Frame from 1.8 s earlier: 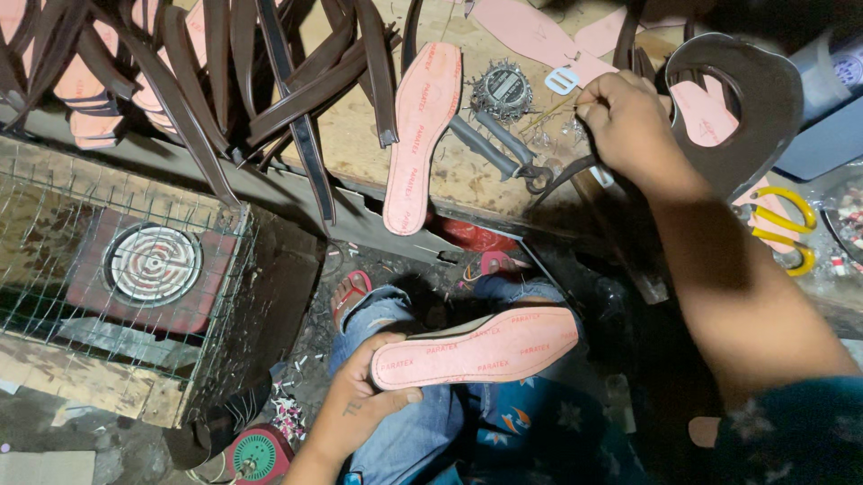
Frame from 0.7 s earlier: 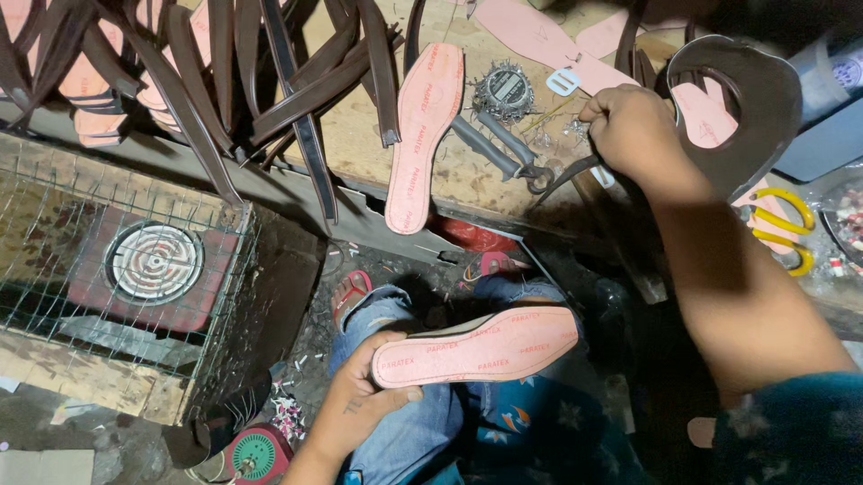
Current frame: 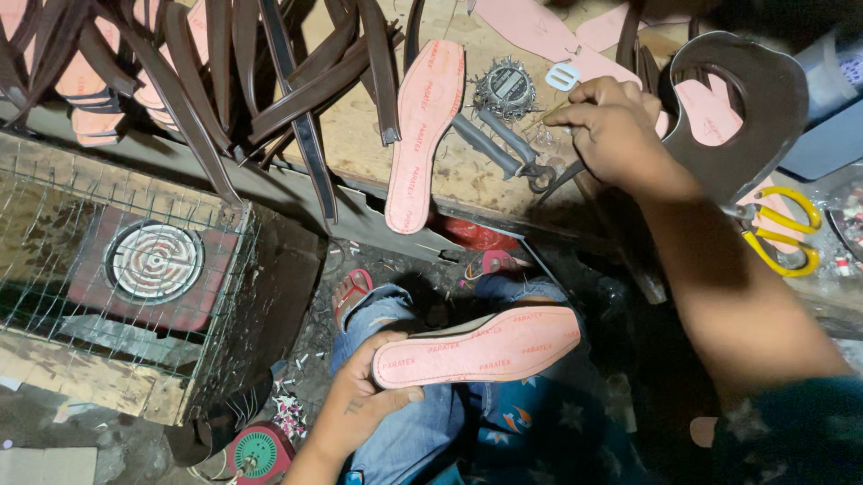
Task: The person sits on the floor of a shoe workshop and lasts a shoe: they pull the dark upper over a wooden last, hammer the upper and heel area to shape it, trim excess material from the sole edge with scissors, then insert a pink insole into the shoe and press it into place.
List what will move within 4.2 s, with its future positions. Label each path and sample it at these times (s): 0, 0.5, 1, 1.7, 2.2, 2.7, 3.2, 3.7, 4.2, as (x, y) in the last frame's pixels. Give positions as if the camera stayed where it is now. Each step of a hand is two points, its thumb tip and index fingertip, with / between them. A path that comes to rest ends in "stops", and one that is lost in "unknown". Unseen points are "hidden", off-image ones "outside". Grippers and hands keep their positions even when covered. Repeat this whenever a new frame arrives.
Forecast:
right hand: (585, 131)/(559, 123) (586, 126)/(567, 125) (575, 120)/(559, 115) (565, 99)/(564, 98) (573, 104)/(571, 103) (571, 115)/(573, 97) (588, 108)/(579, 105) (608, 117)/(599, 122) (591, 223)/(560, 202)

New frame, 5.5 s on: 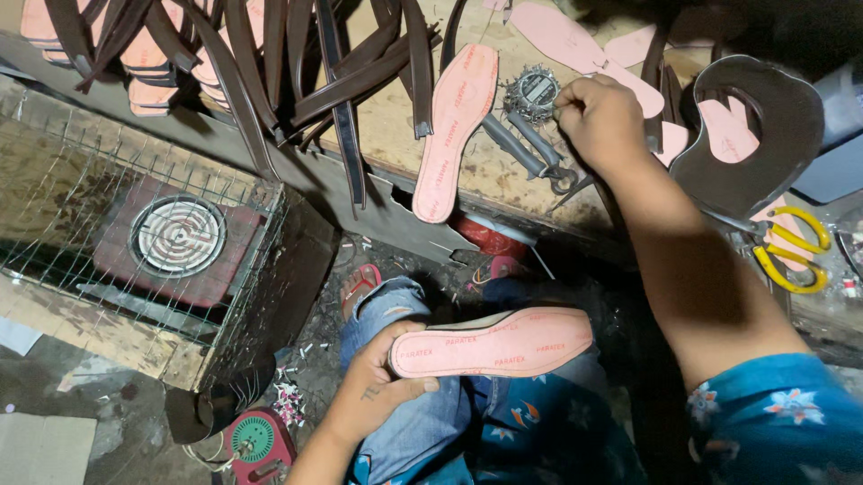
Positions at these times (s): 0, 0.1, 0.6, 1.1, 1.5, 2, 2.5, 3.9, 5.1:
shoe with pink insole: (494, 346) (493, 346) (493, 346) (494, 345) (492, 344) (492, 345) (493, 346) (494, 357) (489, 375)
left hand: (433, 388)/(426, 333) (434, 387)/(426, 332) (434, 388)/(426, 330) (434, 387)/(428, 332) (434, 385)/(426, 331) (434, 386)/(426, 331) (434, 386)/(427, 332) (438, 400)/(431, 340) (437, 408)/(427, 344)
right hand: (562, 110)/(560, 100) (568, 111)/(570, 103) (601, 105)/(602, 105) (560, 86)/(563, 72) (541, 63)/(544, 60) (578, 100)/(584, 97) (587, 128)/(593, 115) (454, 355)/(448, 347) (411, 378)/(412, 369)

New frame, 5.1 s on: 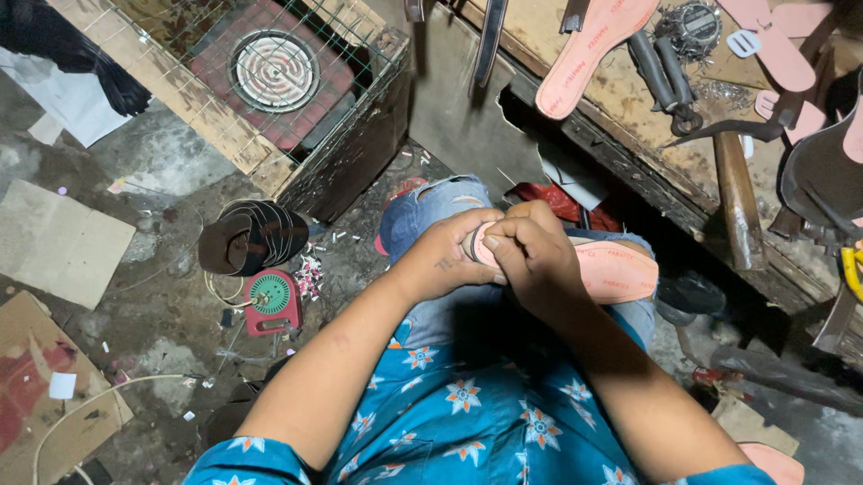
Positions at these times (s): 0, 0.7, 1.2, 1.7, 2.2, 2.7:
right hand: (491, 242)/(495, 234) (530, 215)/(518, 220) (532, 212)/(523, 217) (521, 220)/(516, 220) (522, 217)/(517, 215) (723, 98)/(729, 92)

